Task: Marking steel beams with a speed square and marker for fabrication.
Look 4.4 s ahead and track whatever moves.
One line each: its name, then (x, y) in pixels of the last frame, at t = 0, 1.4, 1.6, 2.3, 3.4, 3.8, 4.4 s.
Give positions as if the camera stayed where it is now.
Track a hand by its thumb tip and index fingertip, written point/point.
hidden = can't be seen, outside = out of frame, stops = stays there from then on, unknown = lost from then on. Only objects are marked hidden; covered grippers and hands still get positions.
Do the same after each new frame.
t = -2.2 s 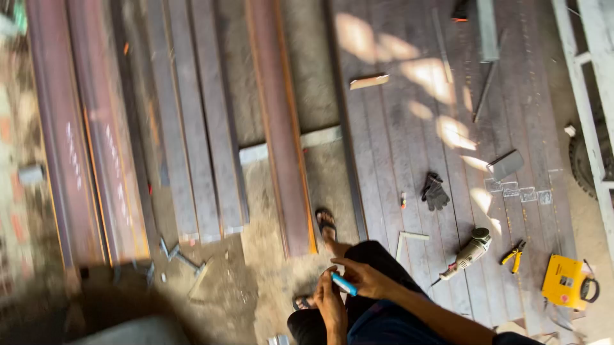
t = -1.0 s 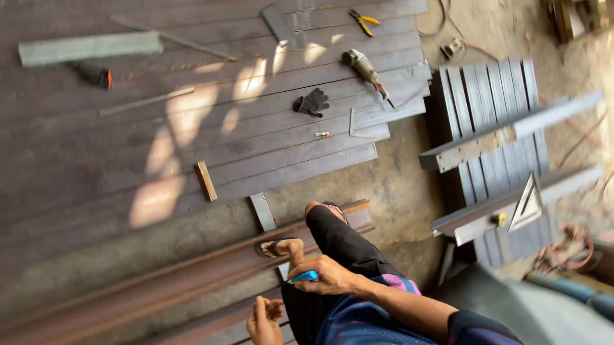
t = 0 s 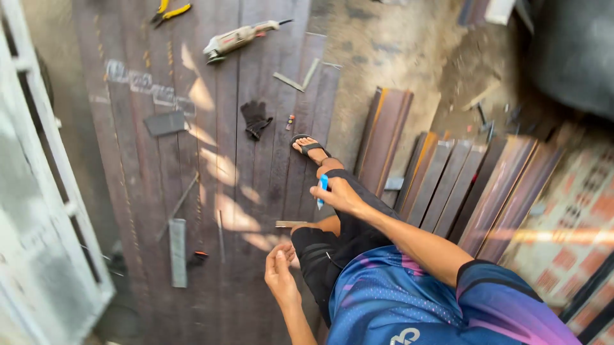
blue paint marker with white tip: (322, 190) (474, 136) (464, 112) (434, 102) (402, 104) (390, 110) (377, 110)
L-shaped metal try square: (302, 87) (302, 87) (302, 87) (306, 82) (403, 99) (394, 101) (385, 103)
left hand: (278, 254)/(283, 246) (333, 115)/(326, 114) (324, 99)/(317, 97) (309, 87)/(306, 81) (409, 99)/(406, 94) (395, 103)/(393, 100) (383, 106)/(382, 100)
right hand: (313, 189)/(324, 194) (472, 129)/(464, 136) (459, 107)/(454, 113) (435, 97)/(429, 99) (394, 102)/(394, 104) (386, 111)/(385, 114) (374, 109)/(376, 108)

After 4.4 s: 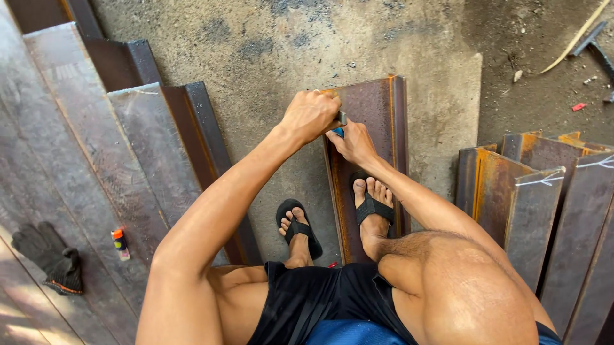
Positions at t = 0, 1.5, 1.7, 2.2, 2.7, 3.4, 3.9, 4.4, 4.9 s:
blue paint marker with white tip: (338, 132) (342, 137) (339, 143) (427, 37) outside outside outside hidden hidden
L-shaped metal try square: (341, 117) (169, 168) (167, 160) (152, 173) (145, 176) stops
left hand: (340, 123)/(333, 111) (99, 120)/(119, 142) (108, 149)/(118, 159) (98, 161)/(115, 192) outside unknown
right hand: (328, 132)/(333, 129) (324, 145)/(319, 134) (320, 148)/(316, 141) (401, 36)/(397, 30) outside outside outside outside unknown

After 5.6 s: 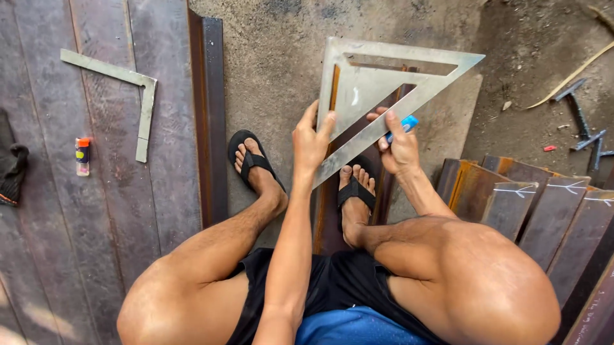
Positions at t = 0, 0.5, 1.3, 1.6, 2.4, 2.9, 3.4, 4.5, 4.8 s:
blue paint marker with white tip: (402, 128) (407, 125) (436, 121) (437, 121) (442, 135) (455, 126) (380, 53) (344, 55) (349, 56)
triangular aluminum speed square: (374, 96) (365, 106) (370, 116) (369, 117) (373, 128) (377, 125) (369, 109) stops
left hand: (336, 117)/(321, 102) (326, 123)/(320, 111) stops
right hand: (390, 111)/(380, 108) (392, 125)/(394, 145) (425, 112)/(429, 123) (424, 111)/(427, 122) (432, 126)/(435, 133) (438, 121)/(434, 135) (373, 59)/(370, 47) (340, 58)/(337, 53) (347, 60)/(344, 56)

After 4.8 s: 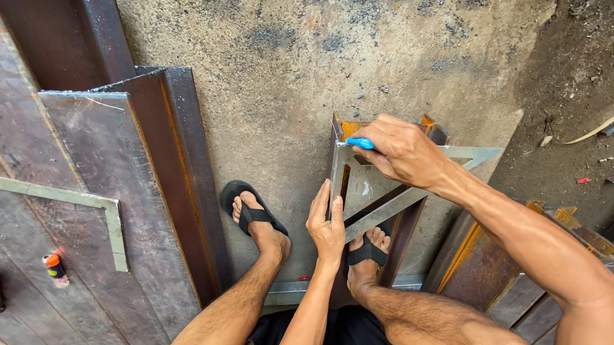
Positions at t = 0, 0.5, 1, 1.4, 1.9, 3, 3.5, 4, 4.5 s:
blue paint marker with white tip: (359, 143) (350, 145) (350, 141) (354, 139) (352, 142) (492, 151) (480, 149) (486, 146) (481, 149)
triangular aluminum speed square: (383, 187) (382, 189) (382, 187) (381, 187) (379, 188) (374, 183) (362, 181) stops
left hand: (337, 197)/(328, 182) (336, 196)/(328, 182) (336, 197)/(327, 182) (337, 197)/(327, 182) (336, 197)/(327, 182) (332, 200)/(323, 186) (323, 198)/(313, 186) stops
right hand: (356, 149)/(352, 142) (346, 151)/(341, 144) (347, 147)/(345, 142) (351, 143)/(348, 137) (347, 147)/(345, 141) (484, 153)/(486, 144) (472, 152)/(473, 143) (477, 148)/(475, 142) (471, 151)/(472, 143)

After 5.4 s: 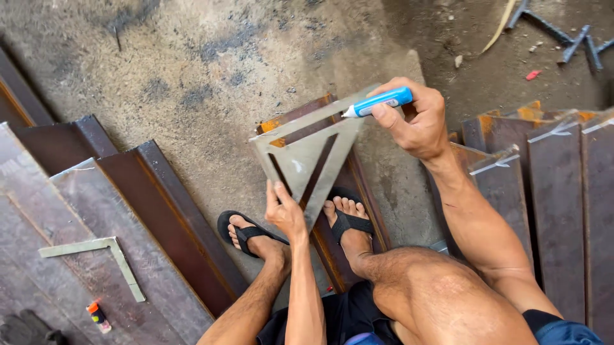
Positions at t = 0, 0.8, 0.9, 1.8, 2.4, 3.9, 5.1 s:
blue paint marker with white tip: (379, 103) (402, 208) (423, 192) (377, 172) (388, 172) stops
triangular aluminum speed square: (307, 155) (350, 134) (374, 114) (359, 134) (353, 141) (336, 159) (341, 150)
left hand: (275, 183)/(269, 178) (312, 182)/(318, 174) (334, 163)/(329, 150) (340, 69)/(336, 71) (354, 78)/(342, 97) (314, 113)/(309, 130) (331, 102)/(325, 121)
right hand: (376, 104)/(373, 98) (382, 219)/(385, 209) (404, 186)/(417, 200) (364, 158)/(365, 161) (370, 164)/(368, 146) (362, 166)/(363, 151) (361, 168)/(362, 152)

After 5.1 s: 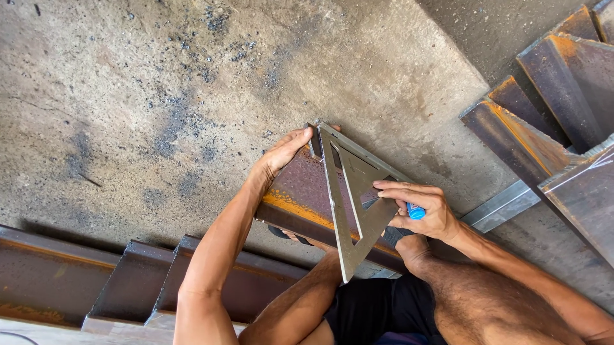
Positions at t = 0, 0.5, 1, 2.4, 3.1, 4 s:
blue paint marker with white tip: (415, 212) (438, 155) (331, 105) (336, 133) (324, 112) (403, 138)
left hand: (318, 123)/(325, 129) (317, 128)/(327, 134) (306, 130)/(307, 134) stops
right hand: (385, 223)/(380, 197) (427, 157)/(408, 140) (322, 97)/(339, 116) (328, 119)/(345, 145) (314, 116)/(330, 125) (385, 143)/(381, 148)

